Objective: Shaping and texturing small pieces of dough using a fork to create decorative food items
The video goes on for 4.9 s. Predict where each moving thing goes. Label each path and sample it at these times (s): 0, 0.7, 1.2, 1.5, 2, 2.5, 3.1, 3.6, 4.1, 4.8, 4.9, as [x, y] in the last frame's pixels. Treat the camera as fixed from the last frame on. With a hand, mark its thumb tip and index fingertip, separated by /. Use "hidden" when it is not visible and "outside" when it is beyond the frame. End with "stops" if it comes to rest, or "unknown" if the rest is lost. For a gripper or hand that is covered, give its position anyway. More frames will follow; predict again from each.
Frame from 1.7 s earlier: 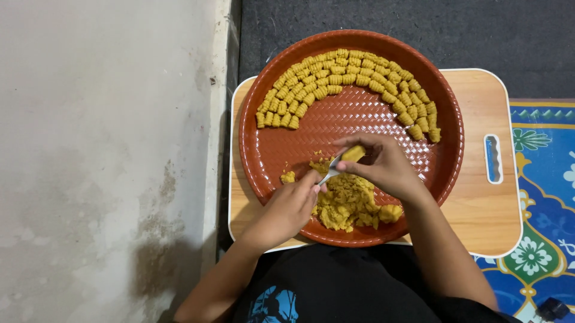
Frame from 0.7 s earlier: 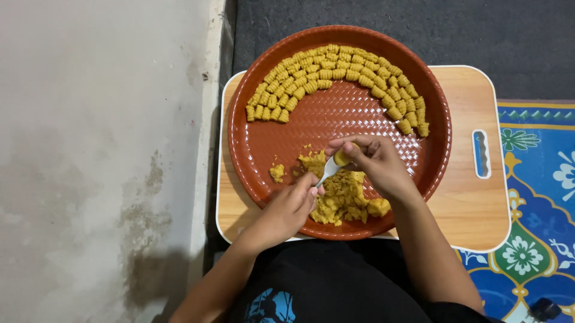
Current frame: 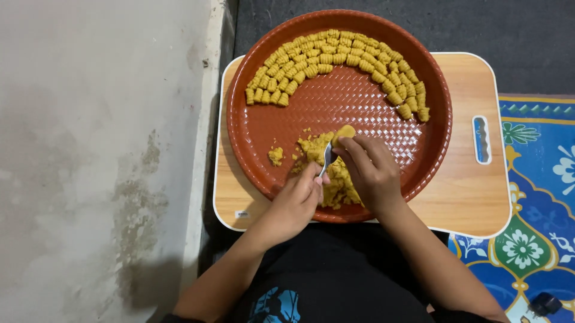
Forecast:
metal fork: [317, 181] [319, 187] [319, 181] [320, 175] [319, 172] [319, 171] [267, 184] [269, 180] [268, 171] [260, 174] [259, 175]
small yellow dough piece: [344, 135] [347, 142] [344, 132] [346, 124] [345, 124] [344, 124] [343, 66] stops
left hand: [317, 181]/[328, 181] [320, 184]/[332, 186] [317, 179]/[330, 182] [317, 175]/[330, 179] [316, 173]/[329, 176] [315, 170]/[327, 175] [265, 189]/[265, 195] [267, 185]/[265, 197] [266, 172]/[266, 182] [279, 171]/[273, 167] [283, 169]/[278, 166]
right hand: [337, 145]/[340, 138] [340, 143]/[337, 145] [339, 137]/[341, 130] [341, 133]/[346, 121] [337, 138]/[339, 131] [333, 138]/[342, 117] [345, 73]/[345, 67] [339, 75]/[341, 68] [318, 178]/[317, 160] [339, 153]/[333, 141] [344, 149]/[337, 145]

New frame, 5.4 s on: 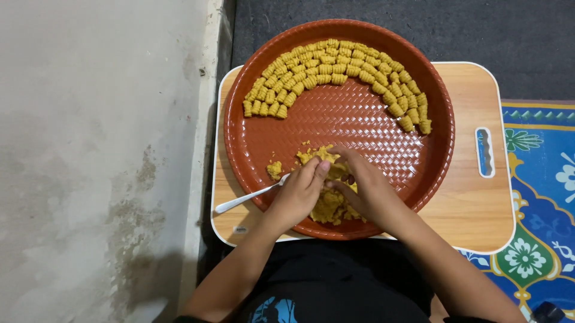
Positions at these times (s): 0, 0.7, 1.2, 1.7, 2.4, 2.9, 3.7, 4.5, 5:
small yellow dough piece: [334, 170] [345, 167] [343, 168] [340, 167] [333, 172] [352, 164] hidden hidden hidden
left hand: [325, 163]/[328, 174] [337, 175]/[337, 192] [343, 173]/[335, 180] [329, 168]/[327, 187] [331, 171]/[336, 181] [318, 155]/[332, 132] [335, 164]/[362, 138] [327, 154]/[351, 143] [317, 155]/[359, 147]
right hand: [327, 186]/[327, 151] [354, 161]/[347, 157] [345, 171]/[339, 166] [344, 174]/[346, 162] [337, 178]/[335, 168] [353, 165]/[357, 156] [291, 231]/[274, 175] [298, 222]/[281, 169] [331, 182]/[305, 179]

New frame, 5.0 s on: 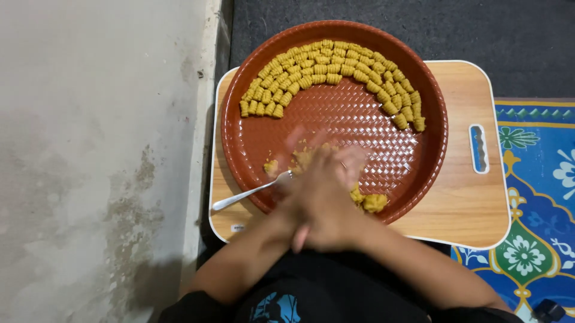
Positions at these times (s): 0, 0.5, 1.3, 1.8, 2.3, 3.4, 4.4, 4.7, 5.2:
metal fork: [253, 191] [253, 191] [253, 191] [258, 190] [277, 184] [299, 184] [305, 183] stops
small yellow dough piece: hidden hidden [323, 153] [344, 148] hidden [336, 173] [338, 170] [337, 169] [339, 164]
left hand: [315, 151]/[356, 143] [323, 142]/[351, 148] [332, 156]/[321, 109] [274, 188]/[268, 191] [273, 182]/[271, 190] [300, 186]/[298, 192] [305, 185]/[301, 196] [305, 185]/[305, 194] [308, 183]/[308, 185]
right hand: [329, 177]/[303, 175] [313, 206]/[300, 136] [350, 135]/[319, 131] [343, 144]/[337, 138] [308, 201]/[296, 180] [330, 183]/[334, 166] [341, 172]/[338, 168] [347, 168]/[339, 166] [336, 172]/[337, 149]

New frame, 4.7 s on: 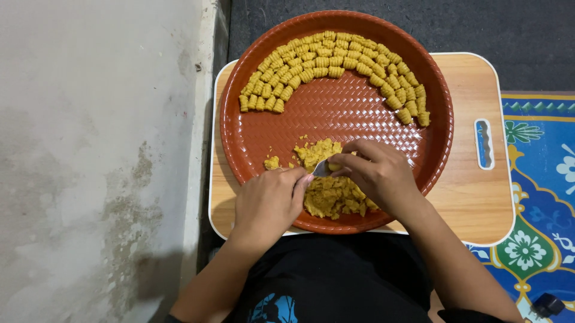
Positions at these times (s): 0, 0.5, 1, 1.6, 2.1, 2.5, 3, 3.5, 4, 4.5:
metal fork: [302, 180] [305, 178] [306, 176] [307, 177] [308, 176] [304, 175] [302, 178] [304, 181] [310, 181] [314, 183]
small yellow dough piece: [335, 165] [338, 160] [342, 154] [345, 153] [342, 157] [342, 156] [345, 162] [342, 162] [347, 150] [350, 148]
left hand: [303, 183]/[302, 191] [305, 180]/[306, 182] [308, 179]/[309, 177] [308, 178]/[309, 176] [308, 180]/[309, 177] [305, 180]/[307, 179] [303, 183]/[306, 187] [306, 184]/[305, 188] [312, 181]/[312, 183] [317, 181]/[318, 185]
right hand: [346, 164]/[337, 162] [334, 168]/[336, 145] [328, 157]/[333, 139] [337, 148]/[334, 143] [350, 144]/[337, 144] [357, 146]/[339, 140] [337, 179]/[330, 155] [336, 174]/[330, 152] [330, 161]/[332, 142] [337, 148]/[334, 141]

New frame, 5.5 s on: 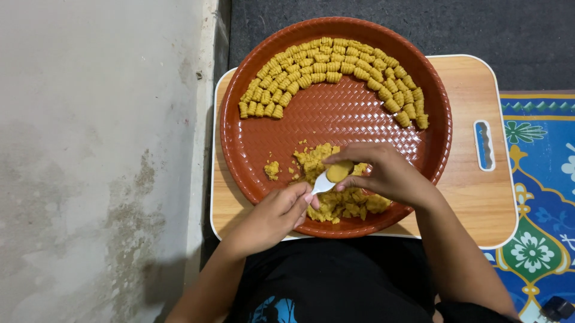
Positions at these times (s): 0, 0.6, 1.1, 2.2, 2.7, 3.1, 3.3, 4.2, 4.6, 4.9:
metal fork: [308, 198] [310, 196] [311, 195] [312, 195] [312, 196] [311, 197] [308, 200] [266, 199] [269, 192] [261, 188]
small yellow dough piece: [339, 170] [335, 157] [334, 154] [337, 149] [339, 146] [340, 144] [341, 144] [352, 84] stops
left hand: [309, 198]/[312, 212] [311, 197]/[319, 202] [314, 192]/[323, 198] [313, 192]/[324, 197] [314, 192]/[324, 197] [314, 193]/[323, 200] [311, 195]/[319, 200] [271, 199]/[273, 207] [273, 194]/[274, 202] [271, 188]/[275, 192]
right hand: [337, 192]/[327, 160] [328, 176]/[332, 164] [328, 164]/[330, 161] [336, 153]/[335, 147] [336, 161]/[335, 154] [332, 161]/[335, 148] [343, 147]/[348, 143] [350, 92]/[357, 83] [331, 183]/[324, 172] [332, 169]/[327, 165]

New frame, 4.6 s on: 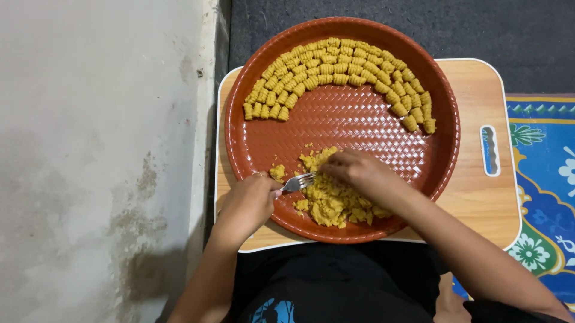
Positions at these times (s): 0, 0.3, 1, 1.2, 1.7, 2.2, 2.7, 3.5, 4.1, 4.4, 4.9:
small yellow dough piece: hidden hidden [365, 160] [364, 164] [366, 154] [344, 167] [341, 168] [333, 188] hidden hidden hidden
left hand: [276, 194]/[277, 202] [273, 187]/[277, 192] [300, 180]/[301, 171] [299, 185]/[301, 176] [328, 180]/[329, 173] [345, 166]/[347, 184] [328, 161]/[336, 179] [341, 162]/[357, 148] [318, 207]/[362, 149] [346, 177]/[376, 156] [328, 177]/[354, 150]
right hand: [334, 183]/[327, 171] [335, 169]/[330, 165] [370, 172]/[363, 154] [370, 170]/[364, 159] [371, 160]/[362, 150] [344, 174]/[344, 163] [349, 179]/[351, 151] [336, 187]/[335, 134] [300, 222]/[303, 152] [310, 208]/[304, 168] [300, 217]/[285, 166]

